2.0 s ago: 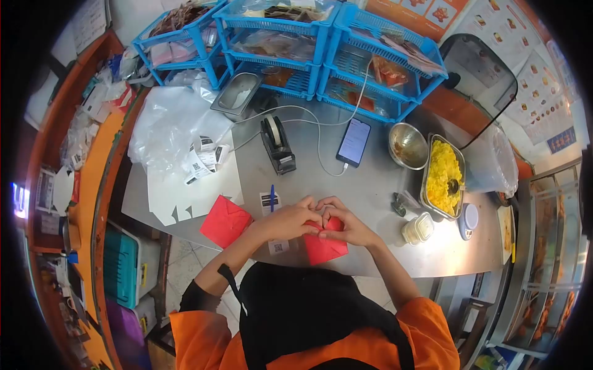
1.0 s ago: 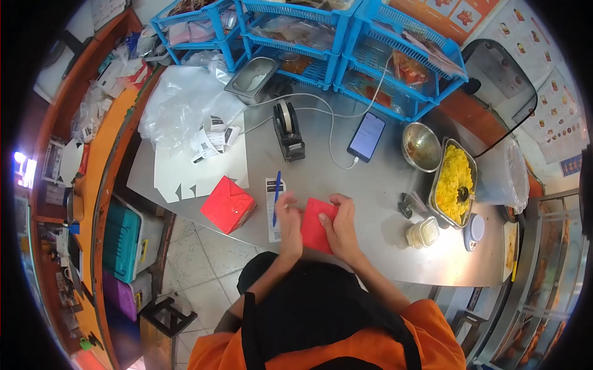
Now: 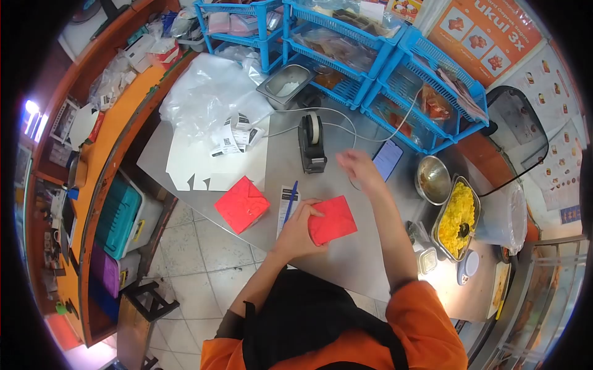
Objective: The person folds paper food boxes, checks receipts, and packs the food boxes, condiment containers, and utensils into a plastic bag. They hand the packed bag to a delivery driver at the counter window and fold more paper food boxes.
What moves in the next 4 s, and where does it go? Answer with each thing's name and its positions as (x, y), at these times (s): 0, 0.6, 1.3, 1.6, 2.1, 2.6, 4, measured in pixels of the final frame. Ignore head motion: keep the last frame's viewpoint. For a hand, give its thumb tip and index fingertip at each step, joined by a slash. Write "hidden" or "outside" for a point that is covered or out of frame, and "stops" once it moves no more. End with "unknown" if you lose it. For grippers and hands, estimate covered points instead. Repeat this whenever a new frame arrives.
red paper food box: (332, 220) (331, 223) (334, 241) (316, 244) (346, 193) (361, 208) (361, 208)
red paper food box: (242, 205) (242, 205) (242, 205) (242, 205) (253, 204) (318, 203) (327, 194)
clear packets of green condiment: (416, 233) (416, 233) (416, 233) (416, 233) (416, 233) (414, 235) (353, 202)
small clear tubs of yellow sauce: (426, 262) (426, 262) (426, 262) (426, 262) (426, 262) (426, 262) (340, 245)
left hand: (327, 239)/(319, 212) (326, 242)/(320, 213) (328, 263)/(324, 236) (308, 272)/(300, 253) (267, 219)/(258, 172) (337, 207)/(309, 174) (291, 242)/(298, 220)
right hand: (336, 154)/(340, 163) (349, 224)/(355, 221) (327, 191)/(328, 193) (324, 243)/(314, 216) (336, 210)/(369, 183) (420, 229)/(431, 224) (334, 257)/(367, 233)

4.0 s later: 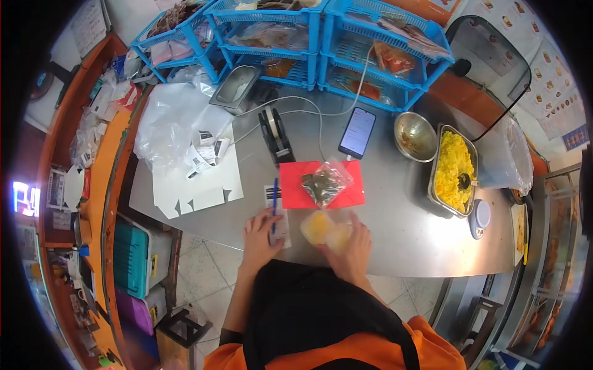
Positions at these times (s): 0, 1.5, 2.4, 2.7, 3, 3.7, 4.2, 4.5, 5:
long white printed receipt: hidden (216, 252) (435, 346) (441, 280) (439, 259) (438, 259) (452, 259) (437, 267) (448, 284)
left hand: (280, 239)/(279, 216) (167, 227)/(185, 156) (460, 345)/(485, 323) (445, 283)/(460, 257) (444, 280)/(459, 249) (446, 279)/(457, 243) (463, 262)/(460, 238) (447, 272)/(455, 252) (447, 287)/(443, 282)
right hand: (323, 245)/(350, 212) (259, 281)/(294, 257) (413, 353)/(412, 349) (436, 299)/(431, 297) (416, 279)/(410, 278) (397, 287)/(391, 291) (440, 287)/(440, 282) (427, 292)/(421, 295) (456, 290)/(452, 288)

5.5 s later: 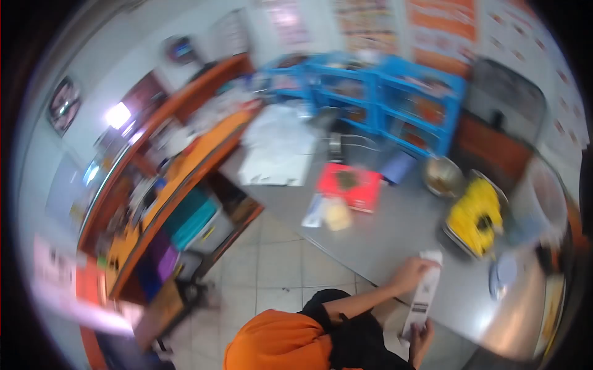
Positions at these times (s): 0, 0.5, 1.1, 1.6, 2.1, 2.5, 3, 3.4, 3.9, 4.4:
long white printed receipt: (423, 294) (400, 287) (241, 308) hidden hidden hidden hidden hidden (181, 193) (257, 164)
left hand: (430, 268)/(435, 256) (399, 276)/(407, 265) (220, 316)/(219, 315) (215, 253)/(219, 256) (166, 234)/(173, 237) (162, 221)/(168, 229) (165, 182)/(167, 187) (177, 187)/(178, 189) (183, 194)/(185, 190) (247, 162)/(251, 144)
right hand: (415, 322)/(418, 316) (394, 319)/(399, 315) (241, 240)/(247, 240) (210, 214)/(214, 212) (214, 139)/(217, 132) (214, 139)/(217, 133) (215, 139)/(216, 132) (197, 167)/(199, 166) (220, 186)/(224, 185) (261, 163)/(264, 162)

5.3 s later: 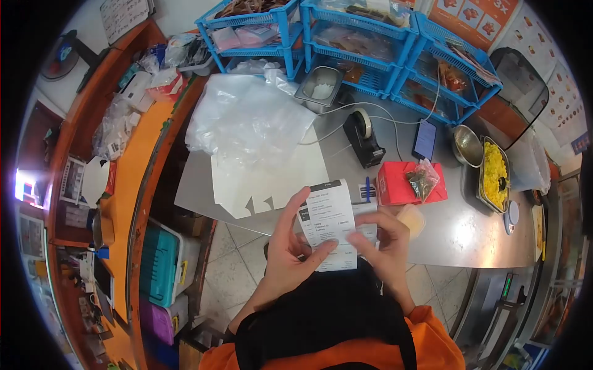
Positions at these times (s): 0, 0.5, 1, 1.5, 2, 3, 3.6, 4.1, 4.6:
long white printed receipt: (331, 225) (302, 229) (254, 226) (169, 214) (167, 203) (316, 249) (302, 213) (330, 242) (335, 238)
torn white receipt scraps: hidden hidden hidden hidden hidden hidden (309, 278) (293, 280) hidden
left hand: (333, 242)/(303, 185) (286, 212)/(193, 184) (231, 212)/(149, 202) (147, 199)/(110, 194) (141, 182)/(161, 166) (326, 219)/(335, 208) (313, 209)/(319, 213) (333, 223)/(343, 212) (342, 220)/(344, 204)
right hand: (357, 226)/(358, 219) (320, 245)/(327, 240) (281, 238)/(285, 228) (185, 220)/(179, 207) (185, 189)/(176, 168) (312, 267)/(307, 269) (325, 279)/(317, 282) (321, 268)/(313, 273) (324, 266)/(318, 265)

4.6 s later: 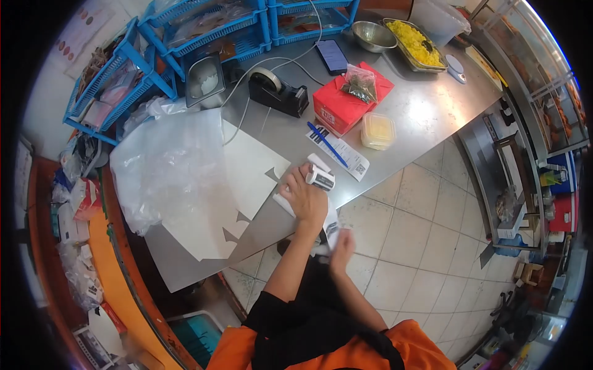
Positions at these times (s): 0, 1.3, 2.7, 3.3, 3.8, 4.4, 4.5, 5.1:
long white printed receipt: (324, 199) (327, 206) (201, 245) (134, 323) (126, 317) (114, 308) (110, 290) (122, 266)
torn white receipt scraps: hidden hidden (202, 221) (103, 298) (110, 316) (116, 331) (101, 321) hidden
left hand: (316, 178)/(306, 163) (342, 201)/(333, 190) (182, 241)/(184, 230) (115, 330)/(113, 315) (113, 324)/(114, 321) (107, 322)/(110, 320) (97, 317)/(102, 315) (121, 286)/(132, 281)
right hand: (337, 231)/(331, 235) (342, 230)/(342, 237) (191, 231)/(194, 219) (99, 290)/(88, 287) (112, 310)/(115, 312) (113, 319)/(116, 312) (107, 306)/(112, 306) (108, 289)/(89, 252)

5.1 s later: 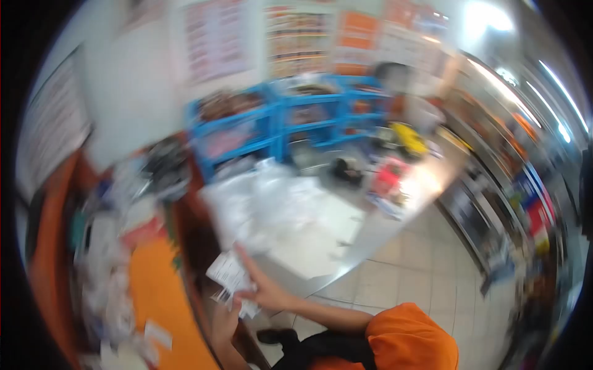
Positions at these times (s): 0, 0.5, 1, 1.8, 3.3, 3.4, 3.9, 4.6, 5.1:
long white printed receipt: (233, 279) (460, 232) (518, 181) (537, 145) (542, 132) stops
white printed receipt: hidden hidden hidden (530, 141) (534, 121) (532, 120) (534, 121) (534, 122) (536, 126)
left hand: (234, 297)/(238, 298) (471, 214)/(470, 209) (525, 176)/(526, 170) (530, 138)/(530, 137) (530, 111)/(531, 105) (529, 109)/(530, 102) (530, 110)/(531, 106) (532, 113)/(532, 108) (536, 115)/(535, 111)
right hand: (240, 289)/(243, 240) (478, 240)/(474, 238) (522, 197)/(520, 204) (540, 141)/(543, 142) (539, 118)/(541, 118) (536, 117)/(538, 115) (536, 118)/(537, 116) (537, 118)/(539, 119) (539, 119)/(540, 120)

